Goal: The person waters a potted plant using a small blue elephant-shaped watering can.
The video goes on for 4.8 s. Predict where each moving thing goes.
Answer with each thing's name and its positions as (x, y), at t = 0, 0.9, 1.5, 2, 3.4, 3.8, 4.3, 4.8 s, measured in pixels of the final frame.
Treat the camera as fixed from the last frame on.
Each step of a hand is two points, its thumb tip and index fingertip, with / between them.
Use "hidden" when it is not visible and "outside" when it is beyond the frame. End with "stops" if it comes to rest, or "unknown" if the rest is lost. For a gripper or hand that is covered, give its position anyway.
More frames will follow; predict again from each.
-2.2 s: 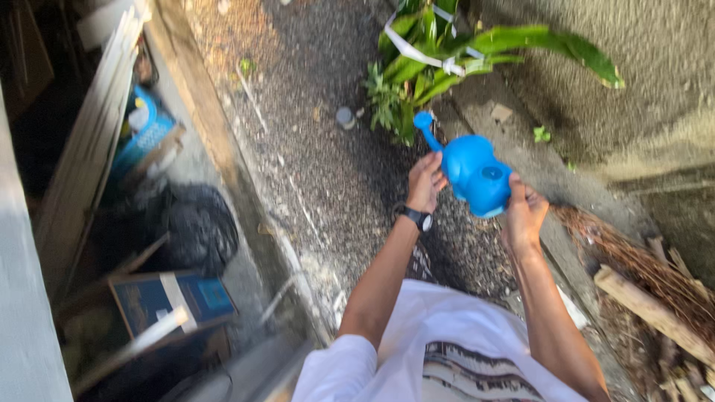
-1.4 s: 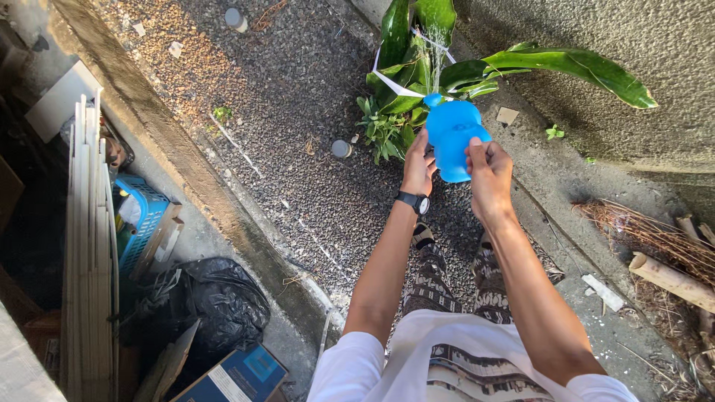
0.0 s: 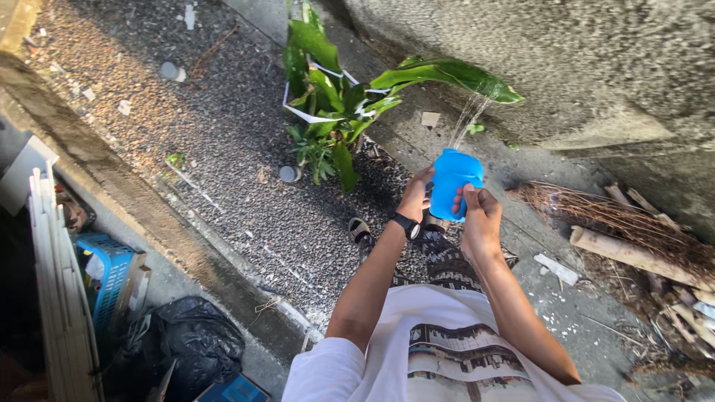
small blue elephant-shaped watering can: (455, 183) (363, 142) (383, 194) (360, 251) (337, 273) (334, 279) (340, 273) (331, 259)
left hand: (433, 171)/(437, 167) (341, 140)/(348, 133) (362, 186)/(368, 178) (339, 239)/(347, 232) (323, 255)/(331, 256) (317, 267)/(330, 267) (322, 261)/(335, 261) (315, 242)/(325, 242)
right hand: (468, 187)/(460, 193) (366, 142)/(363, 152) (388, 200)/(381, 209) (365, 262)/(359, 268) (336, 283)/(331, 288) (332, 290)/(331, 299) (340, 286)/(339, 294) (332, 271)/(327, 277)

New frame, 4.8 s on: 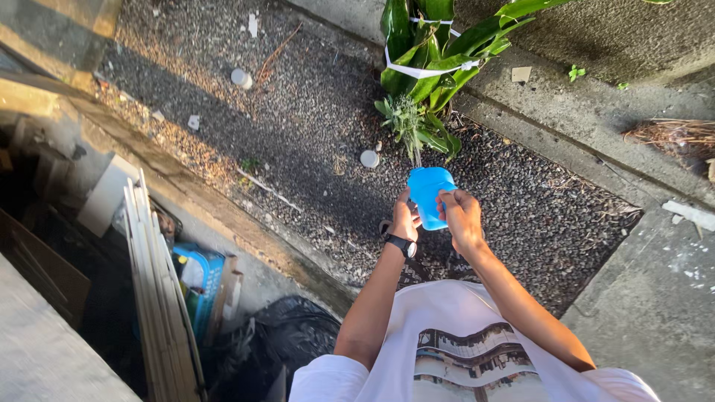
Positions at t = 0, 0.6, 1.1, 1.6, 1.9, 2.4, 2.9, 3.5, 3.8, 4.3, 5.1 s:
small blue elephant-shaped watering can: (431, 194) (403, 158) (426, 129) (540, 80) (531, 96) (426, 94) (360, 94) (360, 126) (366, 150) (381, 174) (375, 174)
left hand: (407, 189)/(415, 190) (383, 146)/(391, 145) (409, 114)/(416, 117) (521, 62)/(522, 65) (511, 79)/(512, 79) (403, 87)/(410, 85) (344, 88)/(356, 90) (345, 115)/(357, 117) (352, 137)/(362, 138) (364, 162)/(372, 158) (360, 160)/(370, 156)
right hand: (443, 192)/(437, 201) (411, 156)/(403, 163) (434, 126)/(425, 133) (562, 77)/(547, 85) (548, 95)/(534, 103) (431, 93)/(424, 103) (353, 93)/(349, 102) (355, 130)/(349, 136) (364, 152)/(359, 158) (382, 178)/(377, 184) (376, 179)/(370, 185)

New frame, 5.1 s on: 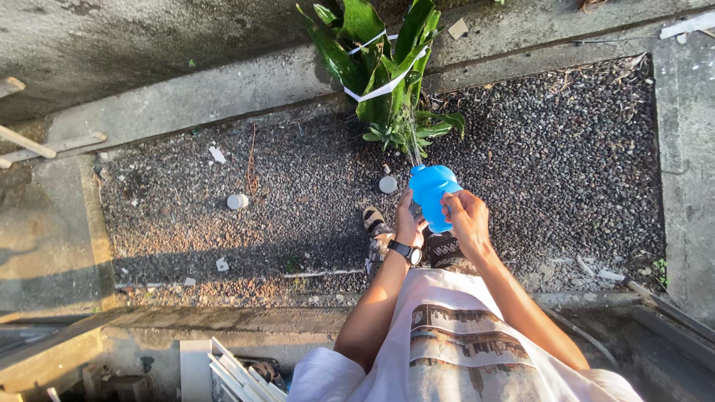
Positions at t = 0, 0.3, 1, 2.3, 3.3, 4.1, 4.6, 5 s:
small blue elephant-shaped watering can: (435, 194) (426, 178) (364, 192) (386, 219) (308, 126) (367, 225) (380, 229) (368, 221)
left hand: (410, 193)/(413, 185) (400, 172)/(407, 166) (348, 184)/(358, 180) (373, 208)/(383, 212) (300, 126)/(314, 123) (360, 215)/(370, 218) (371, 217)/(378, 221) (360, 209)/(369, 213)
right hand: (447, 196)/(443, 205) (435, 182)/(430, 190) (364, 196)/(361, 203) (390, 219)/(385, 226) (295, 120)/(300, 132) (366, 224)/(365, 230) (380, 229)/(379, 236) (366, 220)/(365, 227)

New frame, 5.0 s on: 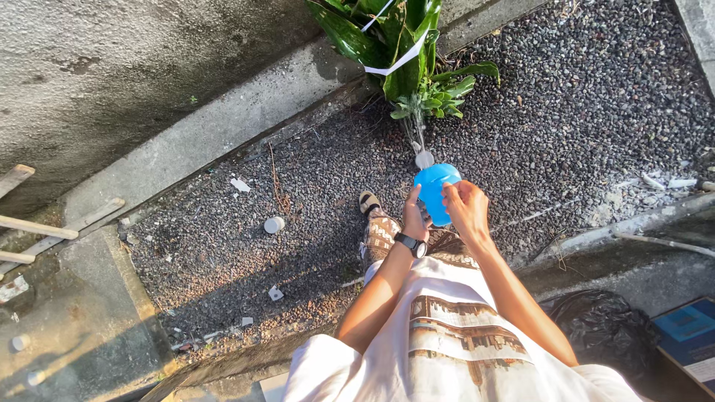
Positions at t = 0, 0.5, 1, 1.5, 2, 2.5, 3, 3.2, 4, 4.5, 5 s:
small blue elephant-shaped watering can: (437, 191) (402, 155) (369, 115) (373, 133) (392, 195) (386, 211) (359, 187) (350, 176) (334, 111) (380, 88) (421, 82)
left hand: (418, 186)/(427, 188) (384, 149)/(395, 154) (353, 113)/(365, 111) (362, 130)/(372, 133) (381, 179)/(391, 185) (378, 193)/(386, 200) (353, 172)/(363, 184) (345, 161)/(353, 169) (327, 101)/(339, 113) (371, 76)/(379, 88) (407, 72)/(415, 81)
right hand: (446, 185)/(444, 194) (404, 151)/(400, 157) (368, 108)/(366, 111) (368, 129)/(367, 135) (392, 196)/(390, 199) (385, 213)/(384, 217) (357, 186)/(356, 193) (348, 172)/(346, 177) (326, 101)/(328, 110) (383, 76)/(380, 85) (430, 67)/(426, 80)

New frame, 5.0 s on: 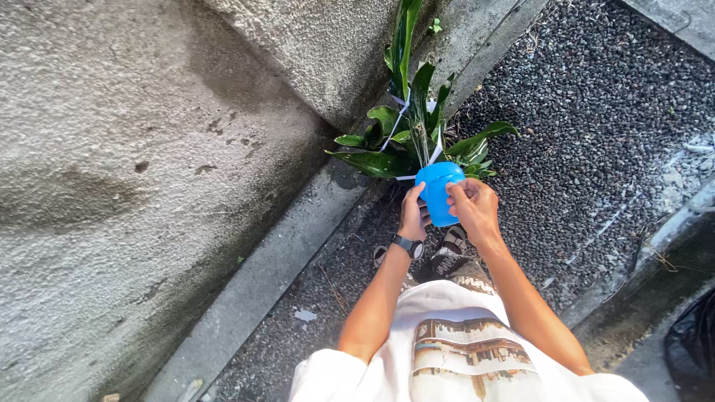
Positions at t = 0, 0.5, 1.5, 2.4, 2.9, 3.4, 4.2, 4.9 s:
small blue elephant-shaped watering can: (440, 191) (456, 211) (424, 311) (484, 305) (506, 279) (466, 281) (464, 299) (477, 306)
left hand: (420, 184)/(428, 184) (436, 204)/(441, 205) (412, 291)/(416, 286) (464, 283)/(465, 284) (488, 259)/(492, 260) (449, 267)/(450, 266) (447, 284)/(449, 284) (460, 290)/(462, 289)
right hand: (450, 185)/(450, 194) (467, 205)/(465, 212) (436, 318)/(433, 323) (501, 313)/(497, 316) (526, 286)/(521, 291) (478, 285)/(476, 289) (475, 306)/(473, 310) (491, 312)/(488, 314)

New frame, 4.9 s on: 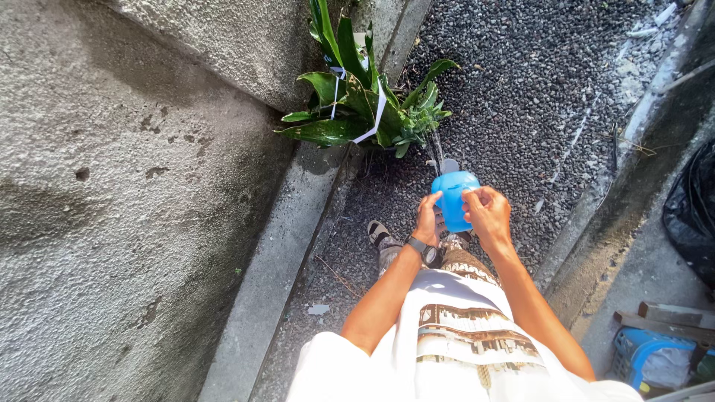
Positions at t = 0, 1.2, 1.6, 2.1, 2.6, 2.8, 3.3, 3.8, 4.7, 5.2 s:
small blue elephant-shaped watering can: (456, 199) (448, 199) (451, 197) (464, 201) (464, 207) (464, 208) (459, 208) (438, 209) (390, 200) (349, 185)
left hand: (438, 194)/(442, 196) (430, 194)/(434, 194) (433, 191)/(436, 193) (448, 193)/(452, 195) (446, 201)/(450, 202) (446, 201)/(450, 202) (441, 202)/(445, 205) (421, 206)/(425, 206) (376, 199)/(382, 200) (337, 189)/(349, 187)
right hand: (464, 192)/(464, 197) (457, 194)/(456, 199) (460, 192)/(460, 197) (475, 196)/(474, 201) (475, 203)/(473, 207) (474, 202)/(473, 207) (468, 203)/(467, 207) (444, 203)/(444, 209) (388, 197)/(392, 202) (339, 184)/(347, 189)

